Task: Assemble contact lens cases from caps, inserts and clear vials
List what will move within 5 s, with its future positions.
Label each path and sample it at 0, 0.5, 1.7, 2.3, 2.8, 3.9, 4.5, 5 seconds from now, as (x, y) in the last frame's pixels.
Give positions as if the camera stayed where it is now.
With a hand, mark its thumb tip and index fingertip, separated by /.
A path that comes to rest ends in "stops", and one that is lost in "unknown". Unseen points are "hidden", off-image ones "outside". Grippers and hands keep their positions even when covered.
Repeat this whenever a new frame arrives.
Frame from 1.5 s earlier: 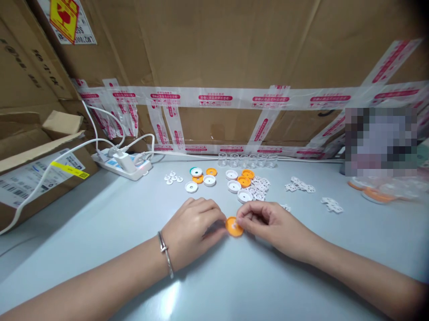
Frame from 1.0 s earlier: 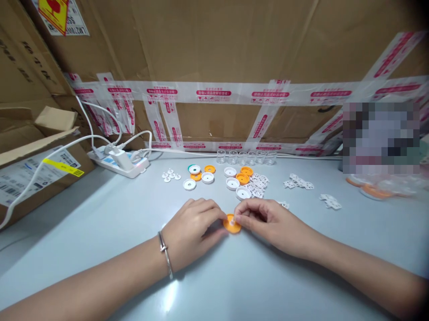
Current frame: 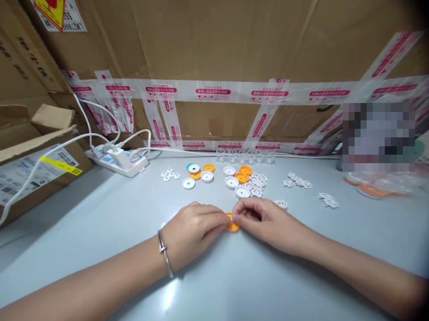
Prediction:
orange round cap: (232, 223) (232, 224) (233, 227) (233, 227) (231, 225) (231, 221) (233, 232) (234, 231)
small white peg insert: (232, 220) (232, 222) (232, 225) (233, 225) (230, 225) (231, 221) (233, 231) (234, 230)
left hand: (223, 224)/(233, 226) (225, 228)/(231, 233) (223, 235)/(228, 233) (224, 235)/(228, 233) (186, 179)/(194, 179) (162, 229)/(163, 223) (187, 217)/(191, 220) (228, 223)/(232, 228)
right hand: (233, 219)/(235, 225) (234, 220)/(235, 226) (235, 223)/(235, 220) (237, 220)/(232, 221) (236, 235)/(229, 223) (237, 231)/(228, 214) (240, 240)/(228, 230) (239, 241)/(229, 228)

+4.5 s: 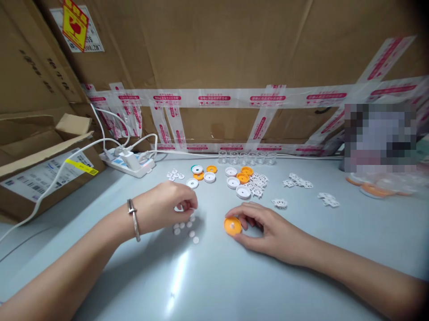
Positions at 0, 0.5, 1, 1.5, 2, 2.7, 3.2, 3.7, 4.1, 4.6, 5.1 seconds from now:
left hand: (190, 212)/(194, 215) (228, 217)/(231, 223) (228, 220)/(227, 221) (224, 226)/(235, 227) (221, 229)/(227, 233) (220, 222)/(233, 222) (218, 229)/(223, 231) (221, 235)/(223, 239) (222, 225)/(226, 228) (225, 226)/(229, 227) (228, 227)/(228, 229)
right hand: (239, 234)/(228, 224) (238, 234)/(230, 223) (237, 232)/(230, 224) (238, 233)/(231, 223) (238, 234)/(231, 225) (236, 232)/(228, 224) (236, 230)/(229, 223) (236, 229)/(226, 220) (233, 231)/(222, 218) (235, 226)/(230, 226) (235, 224)/(232, 226)

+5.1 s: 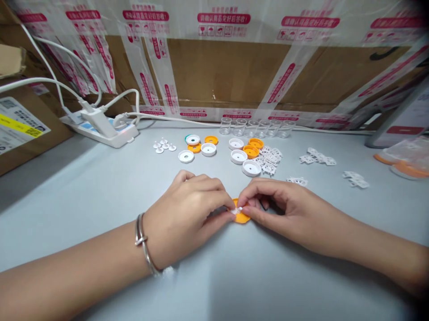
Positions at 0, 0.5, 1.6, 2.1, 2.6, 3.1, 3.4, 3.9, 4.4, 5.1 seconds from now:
small white disc insert: hidden hidden hidden hidden hidden hidden hidden (261, 203) (256, 204) (244, 209)
left hand: (236, 214)/(233, 215) (230, 209)/(236, 214) (235, 216)/(237, 209) (232, 212)/(230, 214) (226, 208)/(231, 204) (181, 195)/(183, 197) (177, 192)/(184, 196) (240, 210)/(254, 215) (250, 229)/(248, 197) (245, 226)/(241, 205)
right hand: (244, 210)/(239, 212) (249, 213)/(240, 211) (244, 215)/(236, 207) (241, 216)/(239, 211) (243, 219)/(230, 205) (245, 221)/(231, 191) (254, 200)/(239, 182) (274, 203)/(263, 202) (256, 207)/(255, 204) (248, 209)/(242, 210)

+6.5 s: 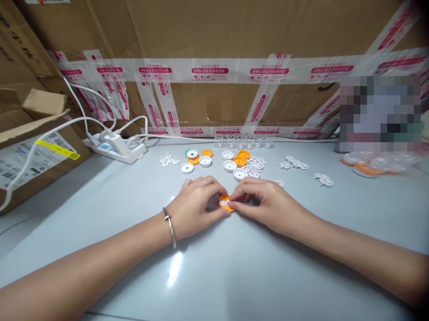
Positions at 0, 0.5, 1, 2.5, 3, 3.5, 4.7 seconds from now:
orange round cap: (227, 204) (226, 204) (226, 203) (230, 206) (245, 215) (250, 221) (230, 206)
small white peg insert: (227, 202) (227, 201) (227, 202) (230, 202) (244, 210) (249, 215) (230, 203)
small white disc insert: (223, 203) (223, 203) (223, 204) (226, 204) (237, 213) (241, 219) (225, 204)
small white disc insert: (230, 203) (230, 203) (229, 202) (234, 203) (250, 210) (255, 216) (234, 203)
left hand: (231, 211)/(230, 201) (229, 211)/(227, 200) (231, 210)/(229, 200) (233, 208)/(233, 202) (246, 223)/(242, 202) (248, 232)/(246, 203) (232, 210)/(230, 202)
right hand: (234, 203)/(231, 207) (237, 209)/(229, 209) (234, 202)/(230, 205) (241, 205)/(232, 205) (254, 212)/(243, 210) (257, 218)/(242, 219) (240, 218)/(230, 203)

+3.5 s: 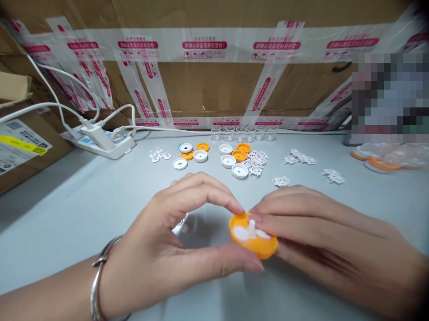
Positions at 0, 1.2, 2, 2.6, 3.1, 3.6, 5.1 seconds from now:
orange round cap: (253, 236) (227, 210) (228, 213) (228, 202) (217, 198) (227, 211) (224, 208)
white round cap: (240, 171) (240, 171) (241, 170) (250, 168) (244, 182) (239, 195) (238, 192)
small white peg insert: (252, 228) (227, 207) (228, 211) (229, 201) (218, 195) (229, 208) (225, 205)
small white disc insert: (241, 233) (221, 208) (224, 211) (222, 199) (212, 194) (224, 208) (222, 203)
small white disc insert: (263, 235) (232, 208) (234, 216) (234, 207) (223, 200) (233, 214) (228, 208)
left hand: (252, 259)/(250, 215) (229, 217)/(227, 206) (230, 225)/(231, 202) (233, 220)/(234, 194) (230, 212)/(215, 188) (239, 225)/(225, 176) (233, 224)/(229, 190)
right hand: (264, 236)/(244, 239) (240, 227)/(227, 208) (239, 177)/(238, 166) (257, 162)/(248, 160) (251, 173)/(242, 173) (241, 183)/(224, 188) (238, 189)/(229, 181)

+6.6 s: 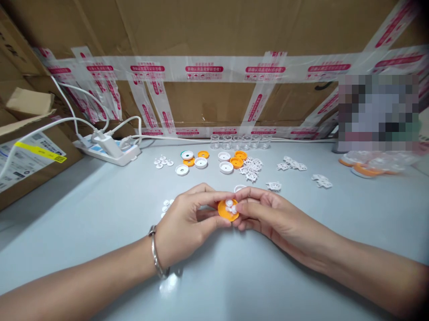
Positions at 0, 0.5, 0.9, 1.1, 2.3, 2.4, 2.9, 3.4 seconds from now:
orange round cap: (229, 210) (230, 210) (230, 207) (231, 209) (231, 218) (232, 218) (231, 214) (233, 207)
small white peg insert: (229, 208) (230, 209) (230, 206) (231, 208) (232, 216) (232, 216) (232, 213) (233, 206)
small white disc insert: (229, 203) (230, 204) (229, 201) (228, 203) (228, 219) (228, 219) (228, 215) (228, 208)
left hand: (234, 221)/(241, 199) (236, 222)/(242, 199) (231, 222)/(238, 194) (227, 213)/(240, 197) (213, 234)/(222, 240) (214, 236)/(225, 242) (233, 217)/(228, 207) (239, 228)/(237, 199)
right hand: (233, 204)/(233, 202) (231, 209)/(228, 202) (234, 206)/(227, 200) (233, 205)/(231, 199) (232, 217)/(238, 204) (232, 216)/(238, 204) (233, 213)/(240, 206) (240, 204)/(240, 197)

